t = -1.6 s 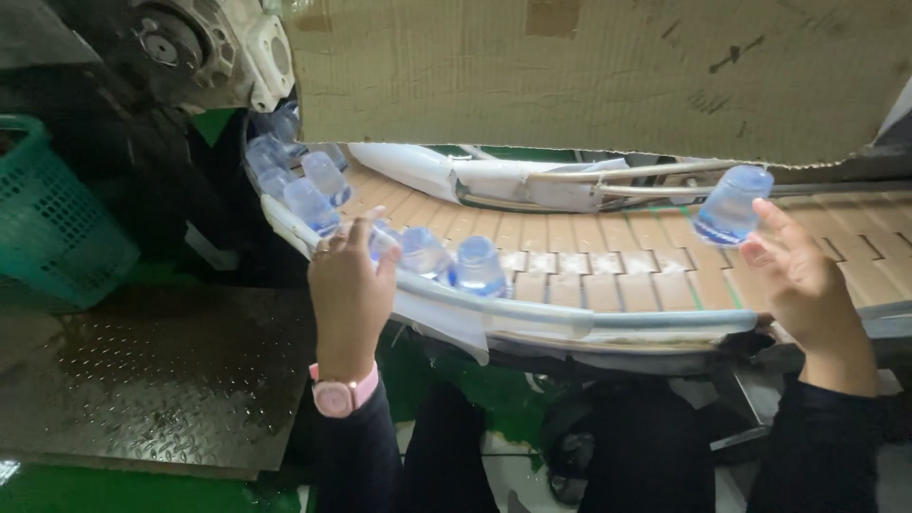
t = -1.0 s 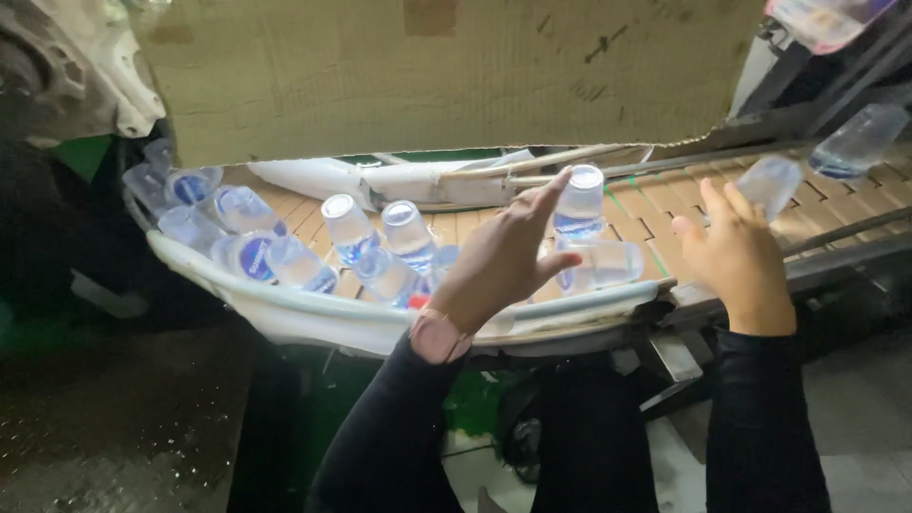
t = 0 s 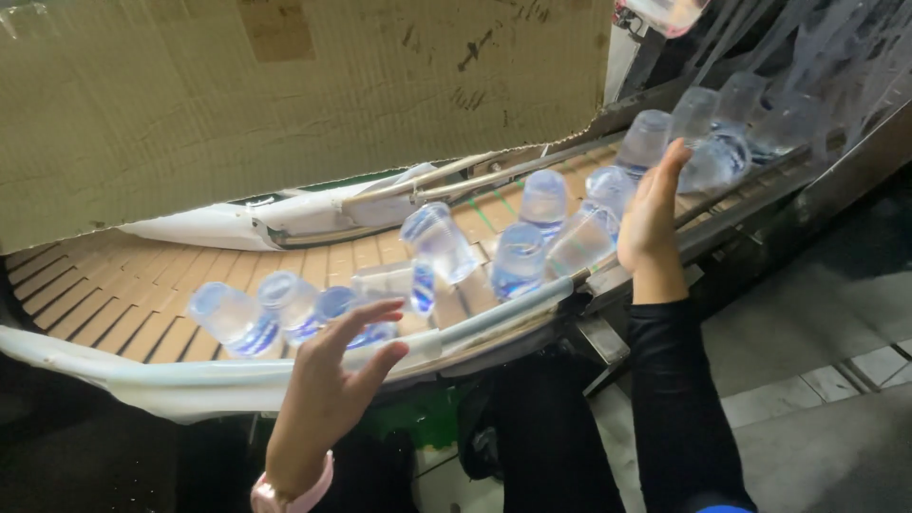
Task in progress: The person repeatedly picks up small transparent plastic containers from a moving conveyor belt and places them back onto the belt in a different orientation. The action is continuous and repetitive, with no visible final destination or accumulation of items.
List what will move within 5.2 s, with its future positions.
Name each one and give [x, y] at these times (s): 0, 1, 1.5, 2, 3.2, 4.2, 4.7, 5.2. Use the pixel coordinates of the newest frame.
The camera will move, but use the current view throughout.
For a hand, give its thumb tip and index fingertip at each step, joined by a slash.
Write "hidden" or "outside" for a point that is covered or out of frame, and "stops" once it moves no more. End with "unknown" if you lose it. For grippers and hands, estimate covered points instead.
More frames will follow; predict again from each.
clear plastic water cup: hidden [607, 173] [761, 108] hidden hidden hidden hidden hidden
clear plastic water cup: hidden hidden [523, 242] [532, 177] hidden hidden hidden hidden
clear plastic water cup: hidden hidden hidden hidden hidden [383, 278] [353, 272] [376, 261]
left hand: [407, 350]/[400, 308] [413, 320]/[375, 302] [414, 334]/[375, 308] [352, 375]/[348, 325] [368, 329]/[340, 257] [412, 297]/[414, 289] [360, 293]/[343, 251] [348, 240]/[362, 248]
right hand: [689, 164]/[680, 142] [592, 173]/[615, 152] [511, 265]/[527, 211] [546, 212]/[547, 189] [622, 157]/[618, 92] [644, 158]/[639, 133] [656, 162]/[646, 144] [523, 193]/[535, 159]

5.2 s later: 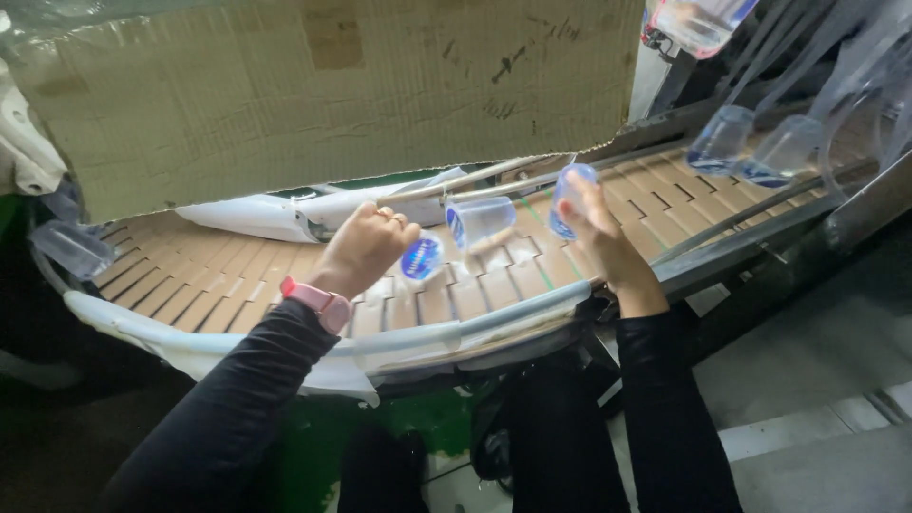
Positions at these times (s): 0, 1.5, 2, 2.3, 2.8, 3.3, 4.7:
left hand: [390, 235]/[402, 242] [540, 228]/[539, 145] [423, 336]/[412, 268] [399, 345]/[389, 280] [440, 317]/[418, 297] [442, 318]/[407, 278] [284, 309]/[234, 252]
right hand: [556, 196]/[568, 168] [643, 211]/[642, 186] [709, 177]/[716, 155] [805, 196]/[817, 159] [718, 193]/[722, 169] [624, 194]/[614, 173] [537, 242]/[522, 200]

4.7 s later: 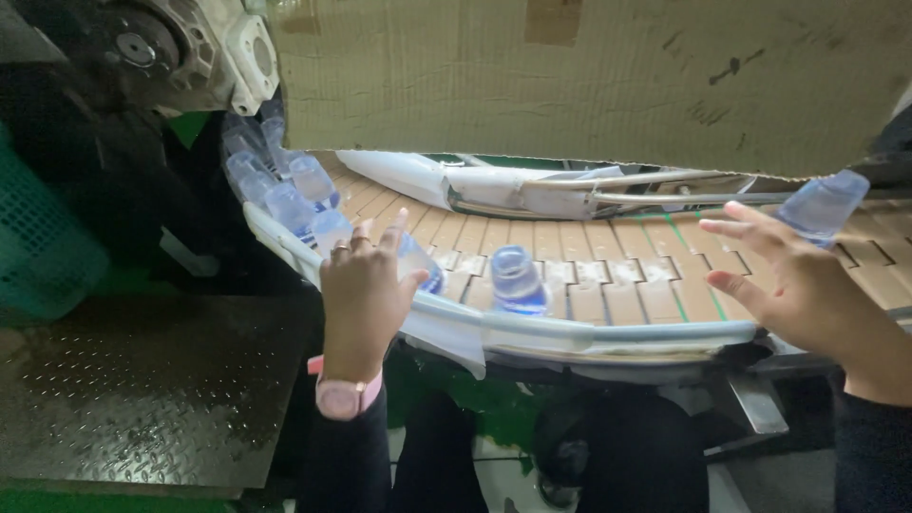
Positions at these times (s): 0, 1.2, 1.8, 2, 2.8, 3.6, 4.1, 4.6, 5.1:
clear plastic water cup: hidden hidden [575, 285] [575, 285] [688, 237] hidden hidden hidden hidden
left hand: [428, 277]/[400, 213] [536, 312]/[529, 243] [560, 333]/[568, 293] [595, 333]/[586, 302] [586, 315]/[565, 274] [456, 247]/[445, 207] [569, 299]/[560, 212] [503, 325]/[492, 265] [489, 325]/[484, 267]
right hand: [714, 278]/[705, 227] [905, 216]/[855, 220] outside outside/[854, 182] [666, 263]/[693, 242] [736, 254]/[738, 238] [712, 280]/[707, 266] [692, 289]/[681, 245] outside

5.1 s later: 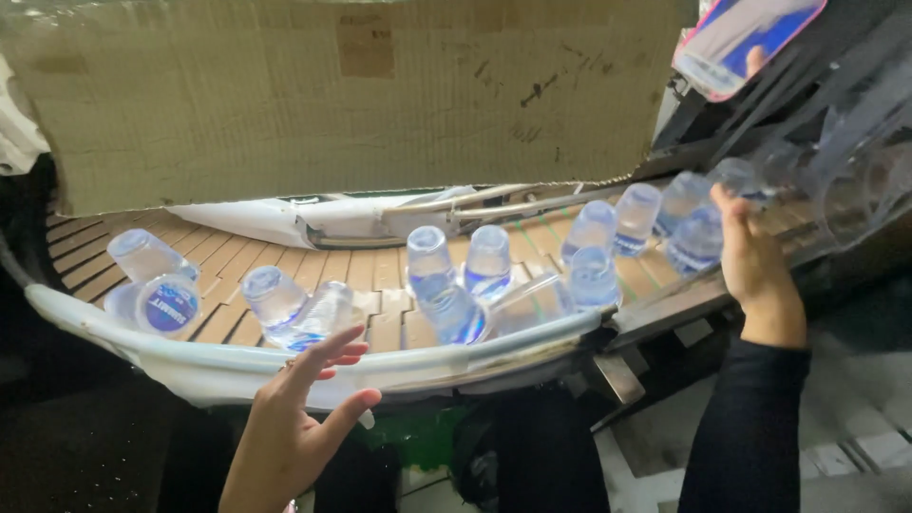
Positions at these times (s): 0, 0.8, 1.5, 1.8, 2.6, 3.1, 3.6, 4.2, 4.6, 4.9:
clear plastic water cup: hidden hidden [524, 247] [524, 247] [538, 239] [721, 203] hidden hidden hidden hidden
left hand: [375, 395]/[360, 328] [547, 396]/[518, 327] [520, 364]/[489, 317] [432, 372]/[411, 311] [326, 336]/[338, 264] [469, 303]/[491, 216] [470, 348]/[470, 257] [448, 393]/[457, 324] [464, 371]/[449, 323] [462, 366]/[437, 317]
right hand: [742, 196]/[713, 191] [719, 222]/[684, 201] [540, 258]/[553, 244] [538, 264]/[527, 236] [571, 236]/[579, 208] [520, 325]/[516, 265] [672, 221]/[629, 258] [726, 212]/[738, 195] [703, 214]/[675, 196] [646, 218]/[624, 201]

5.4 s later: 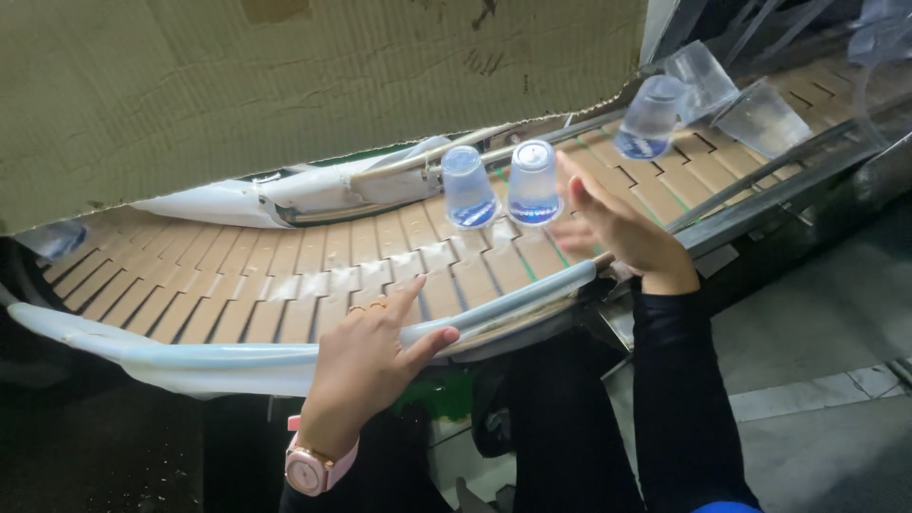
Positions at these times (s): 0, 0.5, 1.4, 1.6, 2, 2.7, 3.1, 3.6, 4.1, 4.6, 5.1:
clear plastic water cup: [762, 120] [762, 83] [697, 87] [759, 69] hidden hidden hidden hidden hidden hidden hidden
clear plastic water cup: hidden hidden hidden hidden hidden [443, 246] [443, 246] [443, 246] [519, 162] hidden hidden
clear plastic water cup: hidden hidden hidden hidden hidden hidden hidden hidden hidden [222, 297] [551, 167]
left hand: [455, 330]/[421, 275] [429, 356]/[405, 302] [435, 371]/[413, 324] [433, 367]/[414, 312] [421, 351]/[419, 299] [484, 325]/[487, 288] [396, 260]/[375, 229] [318, 244]/[340, 195] [336, 273]/[321, 235] [253, 282]/[214, 256] [304, 279]/[347, 227]
right hand: [574, 184]/[558, 155] [747, 95]/[749, 61] [682, 131]/[686, 113] [596, 212]/[588, 234] [725, 123]/[755, 72] [681, 142]/[667, 116] [664, 126]/[625, 111] [596, 146]/[576, 137] [530, 188]/[547, 153] [555, 181]/[526, 159] [591, 158]/[603, 135]

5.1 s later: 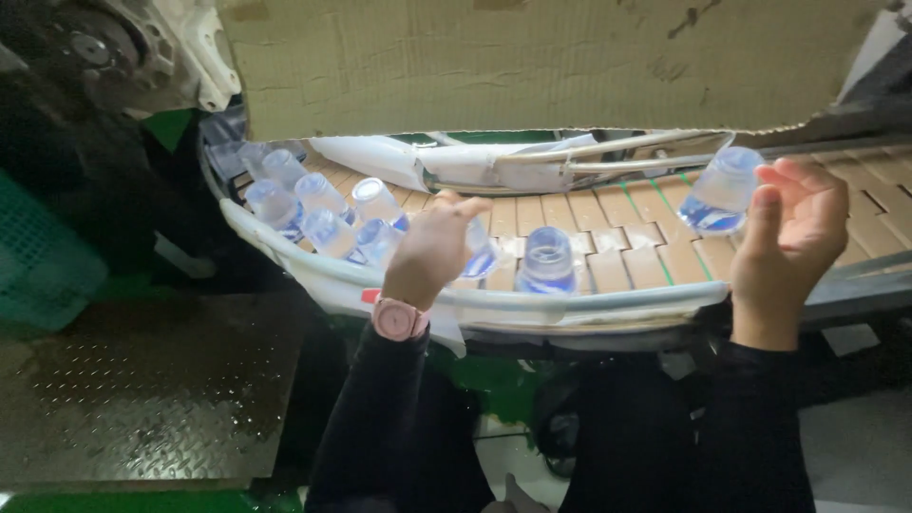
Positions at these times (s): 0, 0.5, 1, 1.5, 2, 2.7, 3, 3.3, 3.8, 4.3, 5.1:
clear plastic water cup: [720, 190] outside hidden hidden hidden hidden hidden hidden hidden hidden hidden
clear plastic water cup: hidden hidden hidden [563, 230] [563, 230] [713, 180] [803, 158] [803, 158] hidden hidden hidden
clear plastic water cup: hidden hidden hidden [461, 209] [461, 209] [461, 209] [672, 167] [695, 153] [773, 136] hidden hidden
left hand: [445, 240]/[490, 205] [500, 256]/[488, 186] [501, 268]/[495, 208] [544, 281]/[548, 244] [536, 256]/[486, 219] [528, 255]/[499, 224] [526, 257]/[505, 224] [513, 273]/[515, 229] [519, 257]/[523, 211] [618, 204]/[634, 144] [506, 243]/[504, 189]
right hand: [768, 189]/[785, 170] [801, 194]/[687, 219] outside/[891, 149] [854, 161]/[869, 152] [656, 212]/[659, 174] [743, 189]/[735, 164] [698, 178]/[726, 165] [732, 161]/[741, 149] [728, 173]/[751, 141] [786, 165]/[732, 168] outside

